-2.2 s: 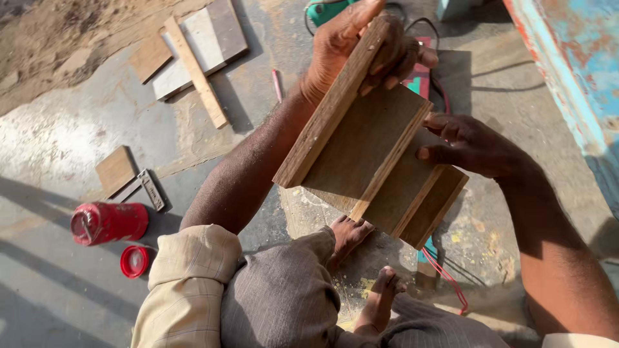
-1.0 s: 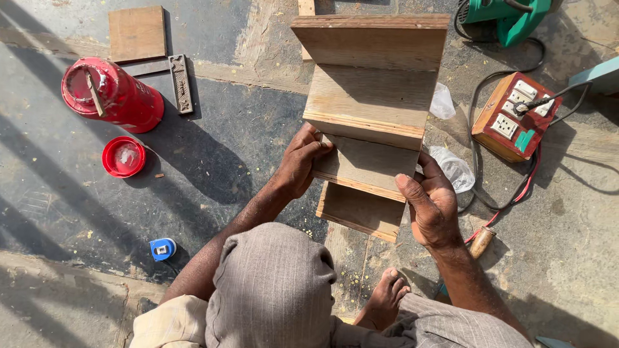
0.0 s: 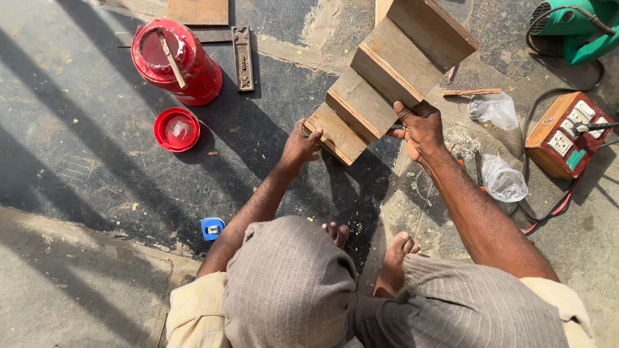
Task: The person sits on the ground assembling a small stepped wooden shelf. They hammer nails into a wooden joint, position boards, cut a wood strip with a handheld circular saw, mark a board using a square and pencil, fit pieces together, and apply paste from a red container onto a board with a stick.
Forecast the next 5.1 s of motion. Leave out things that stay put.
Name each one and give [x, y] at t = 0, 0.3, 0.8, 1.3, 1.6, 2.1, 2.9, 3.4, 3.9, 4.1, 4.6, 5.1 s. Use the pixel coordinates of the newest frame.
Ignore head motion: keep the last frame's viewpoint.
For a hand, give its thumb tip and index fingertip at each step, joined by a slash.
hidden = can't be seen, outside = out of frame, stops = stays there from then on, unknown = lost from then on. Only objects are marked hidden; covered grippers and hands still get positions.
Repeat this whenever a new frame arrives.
stepped wooden shelf: [385, 79] [385, 78] [379, 80] [380, 81] [383, 81] [388, 82] [379, 99] [326, 138] [319, 130] [321, 131] [320, 126] [315, 111]
left hand: [322, 132]/[305, 120] [319, 136]/[308, 122] [306, 137]/[294, 123] [306, 136]/[289, 123] [311, 134]/[296, 121] [341, 106]/[293, 81] [321, 100]/[306, 91] [286, 129]/[288, 114] [282, 118]/[283, 107] [281, 119]/[278, 102] [293, 163]/[283, 127] [268, 121]/[257, 105]
right hand: [395, 105]/[396, 99] [394, 115]/[396, 101] [406, 97]/[401, 80] [407, 98]/[401, 80] [413, 99]/[409, 80] [413, 103]/[411, 87] [410, 114]/[398, 107] [356, 146]/[348, 151] [360, 164]/[357, 162] [370, 181]/[368, 179] [413, 181]/[410, 175] [390, 178]/[384, 177]

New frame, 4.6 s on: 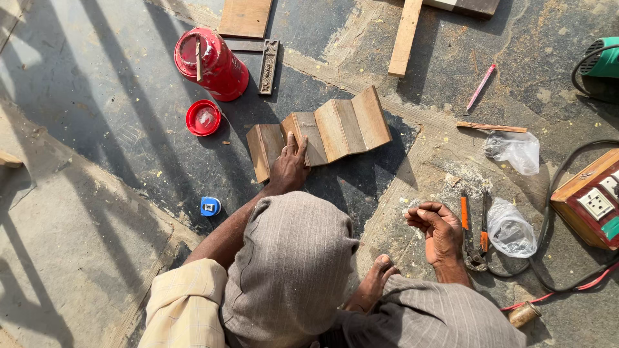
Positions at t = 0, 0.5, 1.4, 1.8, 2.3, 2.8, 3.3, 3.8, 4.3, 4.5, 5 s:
stepped wooden shelf: [318, 134] [315, 117] stops
small square plywood board: [246, 16] [246, 16] [246, 16] [249, 22] outside outside outside [439, 35] [454, 42] [456, 54] [417, 37]
left hand: [309, 170]/[306, 134] [293, 127]/[288, 112] [294, 47]/[251, 33] [279, 61]/[231, 40] [292, 7]/[291, 13] [334, 23]/[333, 13] [345, 67]/[346, 57] [334, 68]/[338, 63] [335, 77]/[341, 81] [336, 78]/[342, 80] [415, 88]/[418, 80]
right hand: [423, 213]/[422, 206] [391, 202]/[386, 200] [377, 159]/[376, 159] [386, 135]/[382, 135] [392, 51]/[401, 35] [421, 23]/[429, 9] [420, 57]/[431, 49] [471, 88]/[485, 81] [450, 108]/[480, 96] [476, 110]/[493, 102] [448, 121]/[445, 115]

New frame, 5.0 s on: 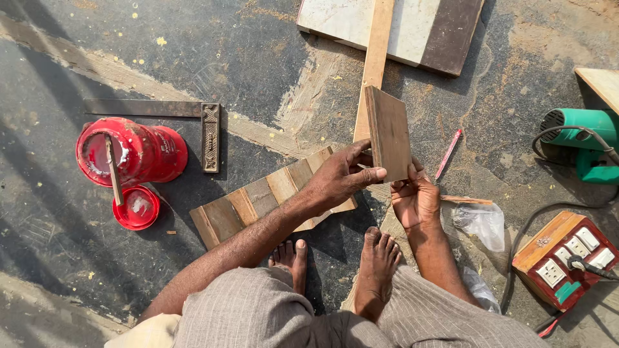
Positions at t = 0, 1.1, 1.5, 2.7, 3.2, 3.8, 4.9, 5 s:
small square plywood board: [389, 133] [401, 132] [457, 48] [452, 35] stops
pink pencil: [448, 154] [448, 154] [448, 154] [386, 174] [420, 186] hidden [482, 79] [482, 77]
blue tape measure: [164, 308] [164, 308] [164, 308] [164, 308] [164, 308] [194, 275] [426, 53] [425, 52]
left hand: [386, 172]/[386, 146] [349, 139]/[337, 117] [312, 117]/[306, 110] [241, 160]/[236, 145] [236, 197]/[234, 193] [208, 268]/[199, 258] [396, 73]/[387, 69] [397, 73]/[389, 68]
right hand: [414, 167]/[410, 158] [428, 166]/[441, 154] [460, 73]/[470, 73] [391, 184]/[391, 174] [416, 185]/[412, 181] unknown

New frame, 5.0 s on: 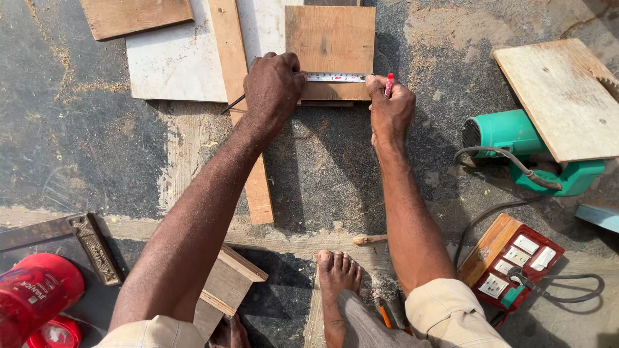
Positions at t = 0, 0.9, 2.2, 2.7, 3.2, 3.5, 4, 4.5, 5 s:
pink pencil: [389, 85] [413, 103] [396, 97] [407, 126] [416, 153] [422, 167] [417, 79] [400, 36] [400, 36]
blue tape measure: [310, 77] [310, 81] [309, 81] [333, 54] [323, 32] [304, 15] [310, 22] stops
left hand: [305, 78]/[294, 73] [305, 83]/[299, 78] [309, 83]/[301, 80] [327, 62]/[327, 62] [326, 28]/[323, 28] [302, 29]/[294, 26] [302, 31]/[295, 28] [306, 30]/[298, 28] [308, 29]/[301, 24]
right hand: [368, 74]/[376, 70] [402, 91]/[404, 89] [381, 99]/[382, 92] [408, 100]/[407, 91] unknown

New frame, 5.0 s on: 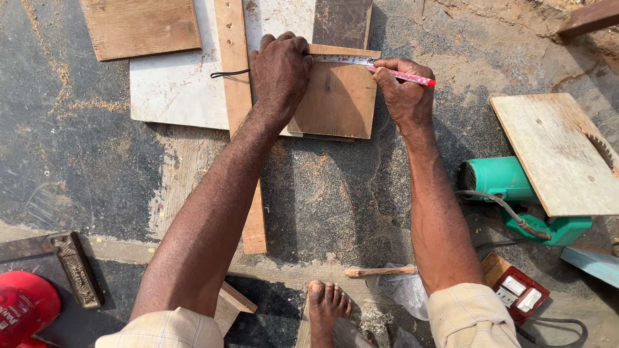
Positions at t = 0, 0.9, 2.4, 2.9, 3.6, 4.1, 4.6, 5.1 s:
pink pencil: [402, 75] hidden [321, 238] stops
blue tape measure: [317, 59] [191, 206] stops
long wooden strip: [238, 102] [238, 102] [359, 84] [356, 83] stops
left hand: [313, 58]/[306, 52] [251, 151]/[217, 134] unknown
right hand: [377, 72]/[376, 66] [286, 206]/[299, 186] [326, 167]/[334, 146] [325, 168]/[334, 147] [329, 167]/[336, 146] [328, 168]/[334, 148] stops

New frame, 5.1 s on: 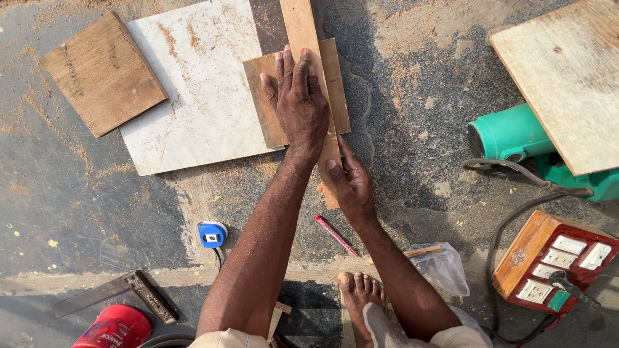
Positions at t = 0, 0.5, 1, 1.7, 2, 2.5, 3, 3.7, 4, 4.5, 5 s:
long wooden strip: [313, 84] [311, 83] [313, 76] [316, 75] [319, 76] [322, 77] [318, 68] [317, 67] [316, 64] [324, 59] [172, 138]
green circular saw with plywood base: [551, 131] [551, 131] [548, 135] [456, 165] [424, 173] [417, 169] [411, 133] [407, 43] outside [538, 74] [579, 90]
left hand: [311, 70]/[304, 52] [312, 71]/[304, 53] [311, 79]/[309, 57] [311, 79]/[313, 56] [313, 77]/[314, 54] [316, 79]/[317, 54] [320, 83]/[316, 59] [324, 84]/[316, 53] [315, 76]/[315, 53] [340, 62]/[318, 38] [194, 142]/[167, 127]
right hand: [332, 162]/[337, 137] [342, 172]/[345, 150] [601, 168]/[559, 153] [468, 203]/[500, 163] [418, 218]/[449, 180] [412, 213]/[442, 176] [406, 179]/[436, 140] [399, 77]/[430, 26] outside outside/[611, 74] outside/[594, 107]

